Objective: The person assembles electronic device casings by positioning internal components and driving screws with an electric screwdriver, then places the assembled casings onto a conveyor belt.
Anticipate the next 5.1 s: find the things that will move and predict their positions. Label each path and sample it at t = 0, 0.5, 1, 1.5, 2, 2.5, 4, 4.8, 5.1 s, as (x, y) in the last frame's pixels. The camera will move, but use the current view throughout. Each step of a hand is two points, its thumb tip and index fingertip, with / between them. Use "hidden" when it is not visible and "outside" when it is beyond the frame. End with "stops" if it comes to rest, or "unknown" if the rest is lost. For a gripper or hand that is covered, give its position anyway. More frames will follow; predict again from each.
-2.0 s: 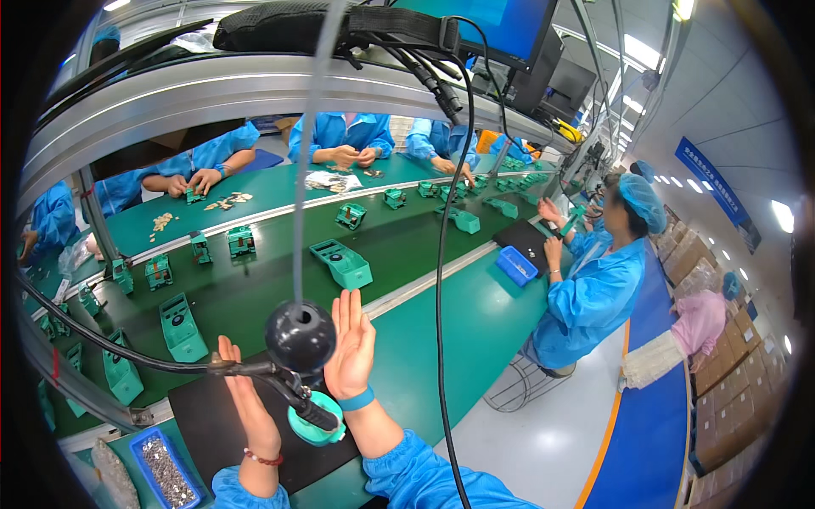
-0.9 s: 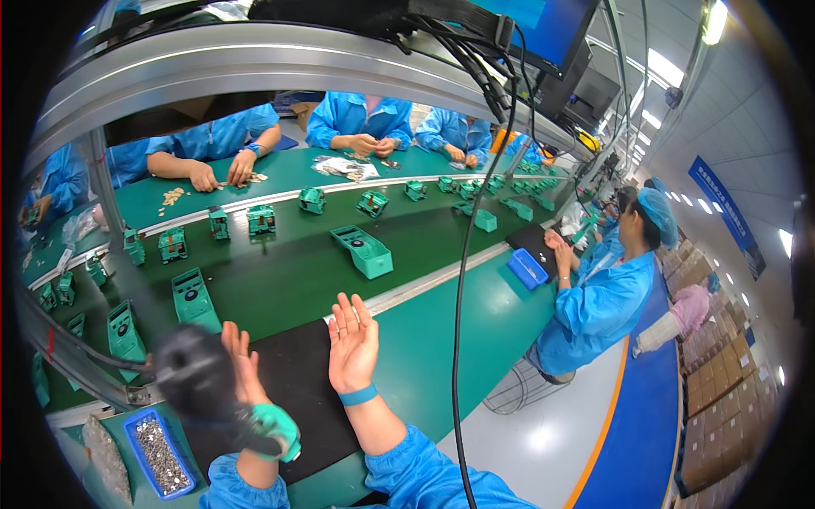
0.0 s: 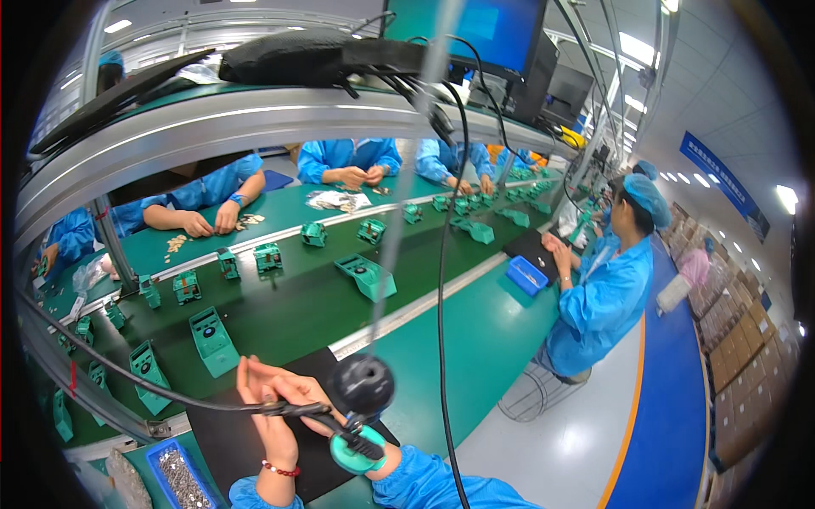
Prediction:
green and black electric screwdriver: (357, 449) (357, 449) (357, 449) (377, 437) (352, 452) (347, 405) (337, 472) (331, 505) (332, 501)
green plastic device casing: (149, 378) (149, 378) (149, 378) (149, 378) (155, 359) (265, 474) (278, 503) (293, 490) (297, 488)
left hand: (262, 393)/(251, 367) (285, 385)/(263, 358) (284, 380)/(261, 355) (321, 402)/(310, 374) (185, 395)/(174, 388) outside (191, 492)/(189, 488) (340, 503)/(324, 501) (343, 504)/(328, 501)
right hand: (278, 383)/(259, 376) (338, 344)/(323, 329) (366, 333)/(351, 317) (398, 431)/(331, 432) (381, 481)/(304, 451) (325, 439)/(322, 380) (336, 482)/(337, 418) (324, 508)/(330, 483) unknown

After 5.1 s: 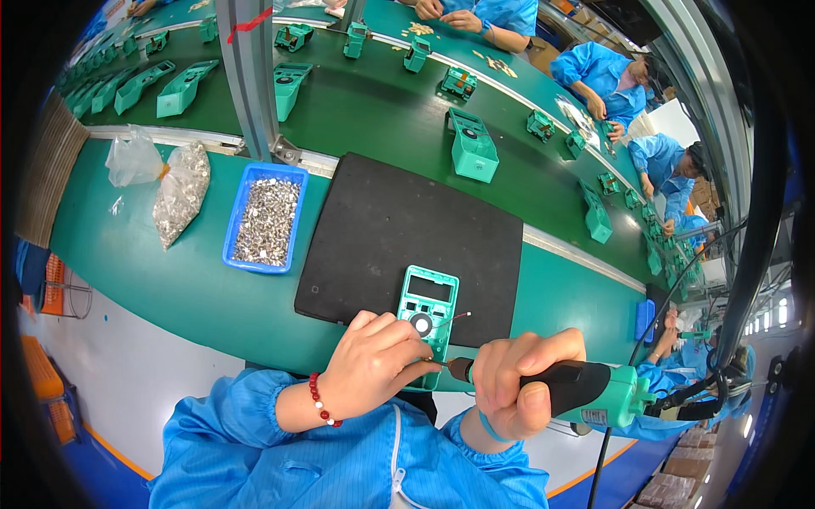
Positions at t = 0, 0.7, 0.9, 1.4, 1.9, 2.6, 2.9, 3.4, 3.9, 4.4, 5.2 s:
green and black electric screwdriver: (574, 385) (575, 376) (571, 362) (573, 356) (544, 338) (535, 329) (534, 328) (528, 321) (529, 313) (525, 311) (558, 386)
left hand: (432, 369)/(424, 356) (337, 282)/(334, 271) (251, 237)/(252, 229) (251, 216)/(248, 216) (365, 335)/(370, 327) (419, 374)/(415, 360) (420, 374)/(414, 360) (420, 373)/(415, 360) (421, 372)/(416, 360) (419, 368)/(416, 358) (418, 367)/(417, 354)

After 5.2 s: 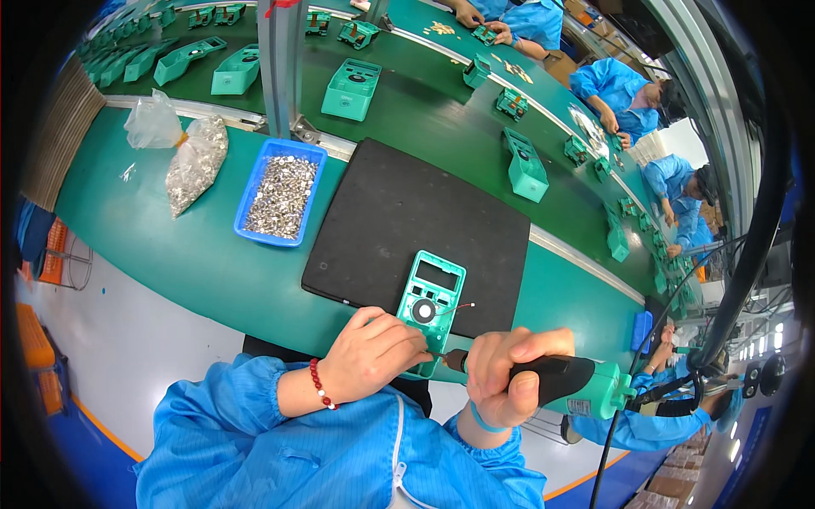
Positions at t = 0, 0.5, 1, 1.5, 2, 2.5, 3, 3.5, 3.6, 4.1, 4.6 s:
green and black electric screwdriver: (565, 384) (558, 379) (560, 375) (539, 367) (533, 355) (532, 351) (540, 346) (535, 345) (531, 345) (528, 337) (529, 328)
left hand: (422, 358)/(423, 345) (428, 359)/(427, 348) (434, 366)/(431, 353) (409, 389)/(402, 373) stops
right hand: (528, 385)/(523, 349) (525, 414)/(517, 340) (529, 400)/(528, 337) (496, 342)/(509, 331) (487, 331)/(503, 323) (485, 322)/(501, 315) (500, 328)/(512, 316) (491, 321)/(505, 313) (491, 319)/(499, 313) (472, 319)/(492, 312) (488, 306)/(497, 300)

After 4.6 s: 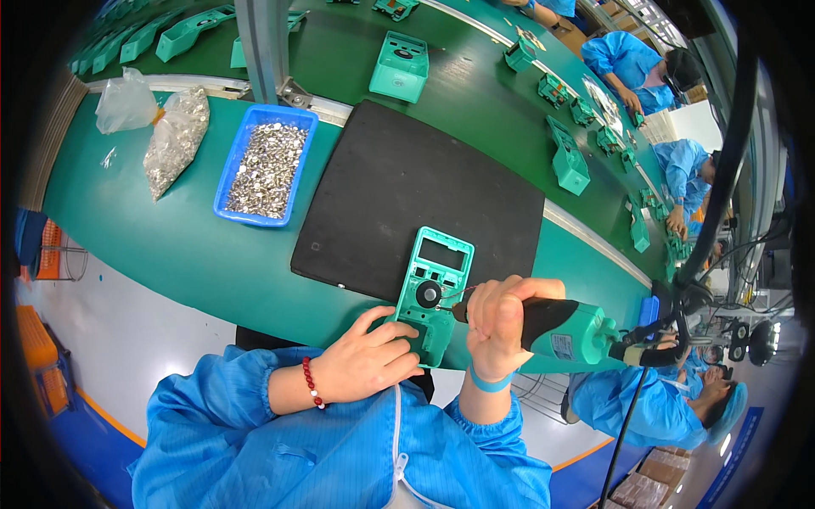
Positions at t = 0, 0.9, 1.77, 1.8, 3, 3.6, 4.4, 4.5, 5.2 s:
green and black electric screwdriver: (550, 327) (607, 315) (597, 330) (598, 333) (579, 373) (576, 377) (547, 337) (542, 329) (527, 312)
left hand: (417, 376)/(405, 364) (254, 194)/(253, 185) (270, 191)/(267, 188) (276, 199)/(275, 194) (418, 327)/(420, 310) (424, 334)/(434, 307) (411, 376)/(410, 354) (408, 372)/(404, 356) (407, 368)/(403, 359)
right hand: (505, 301)/(515, 293) (635, 377)/(596, 254) (639, 395)/(584, 267) (639, 401)/(585, 269) (528, 383)/(534, 335) (525, 381)/(527, 332) (481, 319)/(495, 289) (475, 310)/(489, 286) (459, 291)/(475, 273)

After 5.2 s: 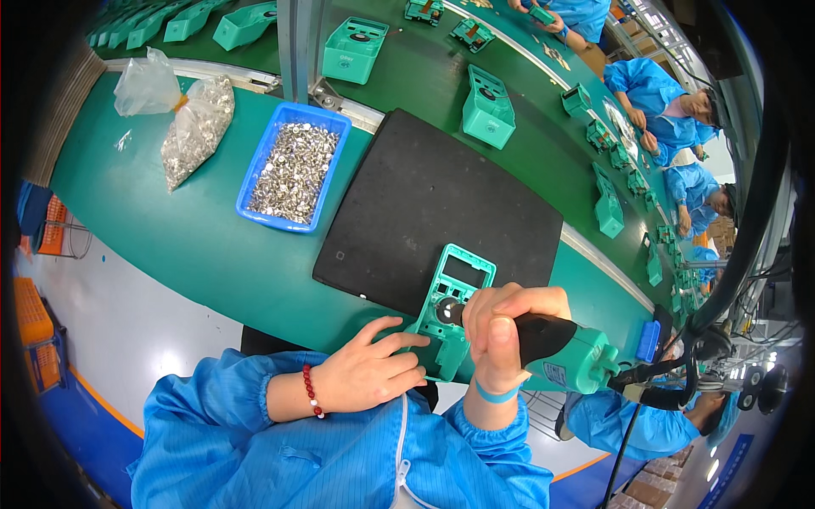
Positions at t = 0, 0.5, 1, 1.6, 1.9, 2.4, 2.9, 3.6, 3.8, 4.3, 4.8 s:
green and black electric screwdriver: (555, 349) (549, 339) (544, 307) (650, 368) (626, 374) (604, 369) (598, 368) (590, 368) (593, 368) (590, 368) (585, 366)
green plastic device casing: (450, 312) (449, 310) (445, 307) (469, 327) (496, 331) (506, 325) (498, 324) (489, 323) (488, 322) (468, 323) (440, 312)
left hand: (418, 385)/(415, 376) (417, 388)/(415, 377) (416, 382)/(413, 374) (417, 393)/(440, 366) (426, 396)/(448, 342) (438, 393)/(459, 334) (431, 393)/(452, 341) (431, 391)/(449, 338) (436, 391)/(452, 338) (423, 396)/(438, 364) (396, 374)/(410, 365)
right hand: (493, 324)/(508, 305) (477, 309)/(496, 301) (465, 281)/(491, 274) (636, 336)/(642, 325) (600, 339)/(613, 333) (561, 335)/(578, 327) (570, 334)/(582, 328) (550, 337)/(564, 328) (554, 337)/(570, 327) (552, 339)/(568, 329) (539, 334)/(560, 326)

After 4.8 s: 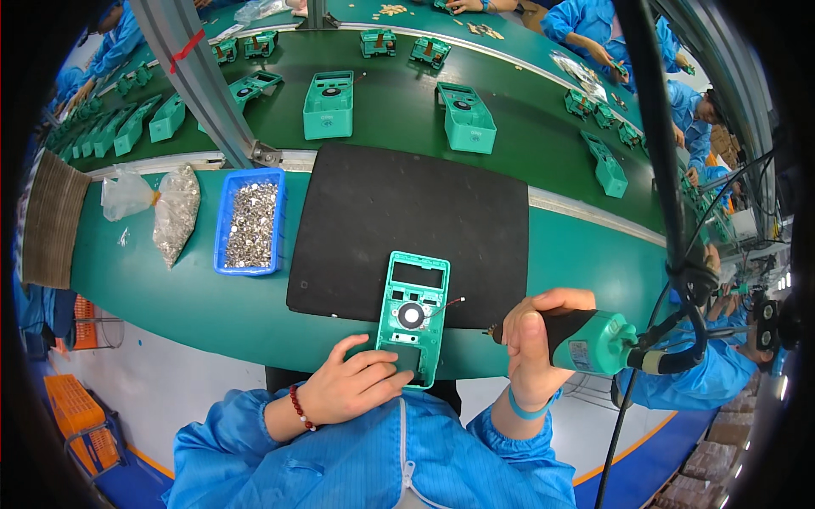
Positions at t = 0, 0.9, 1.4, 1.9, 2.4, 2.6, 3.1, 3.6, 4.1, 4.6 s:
green and black electric screwdriver: (578, 340) (536, 280) (511, 272) (510, 266) (522, 258) (534, 258) (590, 300) (577, 318) (574, 326) (516, 325)
green plastic device casing: (410, 319) (440, 113) (426, 99) (444, 104) stops
green plastic device casing: (329, 106) (329, 106) (329, 106) (348, 106) (388, 226) (404, 318) stops
left hand: (396, 390)/(405, 378) (410, 196)/(410, 168) (400, 138)/(408, 117) (331, 136)/(330, 119) (368, 314)/(365, 304) (381, 393)/(376, 386) (381, 384)/(387, 374) (252, 249)/(247, 241) (257, 236)/(255, 235) (378, 344)/(373, 335)
right hand: (511, 317)/(536, 301) (517, 335)/(486, 256) (475, 305)/(469, 264) (472, 304)/(464, 261) (480, 302)/(471, 258) (484, 300)/(482, 256) (538, 346)/(562, 245) (529, 358)/(542, 247) (506, 353)/(535, 264) (437, 345)/(463, 291)

